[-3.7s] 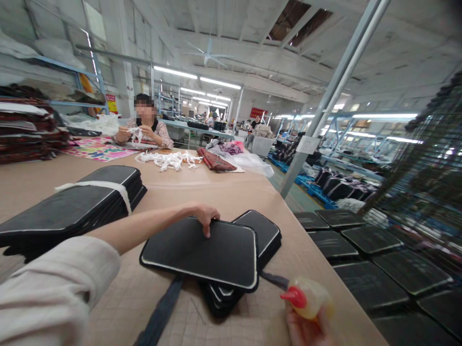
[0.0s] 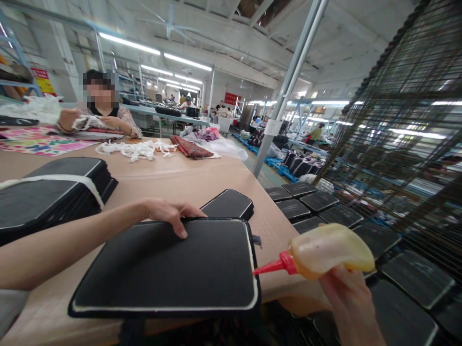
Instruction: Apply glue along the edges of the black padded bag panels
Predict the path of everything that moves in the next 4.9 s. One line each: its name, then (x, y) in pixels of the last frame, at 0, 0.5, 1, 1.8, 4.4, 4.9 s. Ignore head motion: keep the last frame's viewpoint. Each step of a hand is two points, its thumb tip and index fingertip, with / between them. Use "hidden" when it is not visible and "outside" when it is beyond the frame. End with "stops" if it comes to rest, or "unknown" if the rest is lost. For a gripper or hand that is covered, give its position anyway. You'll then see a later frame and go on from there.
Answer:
black padded bag panel: (172, 266) (178, 263) (188, 259) (193, 262) (211, 251) (212, 248)
yellow glue bottle with red nozzle: (327, 253) (334, 259) (336, 268) (329, 273) hidden hidden
left hand: (186, 241)/(213, 230) (188, 234)/(211, 222) (194, 233)/(212, 220) (200, 235)/(214, 221) (213, 220)/(213, 209) (213, 217)/(216, 208)
right hand: (332, 260)/(333, 239) (335, 268)/(334, 257) (323, 274)/(334, 275) (314, 279)/(329, 281) unknown

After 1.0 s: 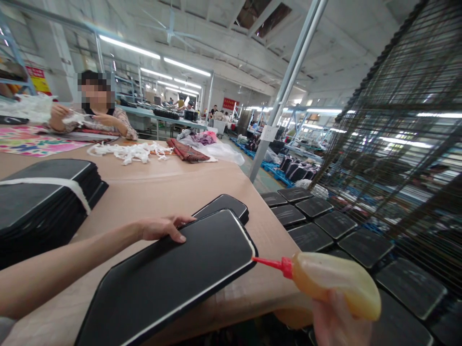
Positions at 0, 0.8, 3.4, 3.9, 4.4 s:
black padded bag panel: (177, 272) (183, 275) (203, 261) (205, 258) (202, 251)
yellow glue bottle with red nozzle: (332, 282) (325, 286) hidden hidden (290, 282)
left hand: (184, 244)/(205, 228) (191, 245)/(207, 230) (206, 228)/(207, 215) (206, 225)/(210, 215) (204, 221)/(209, 210)
right hand: (319, 289)/(330, 289) (309, 293)/(325, 295) unknown

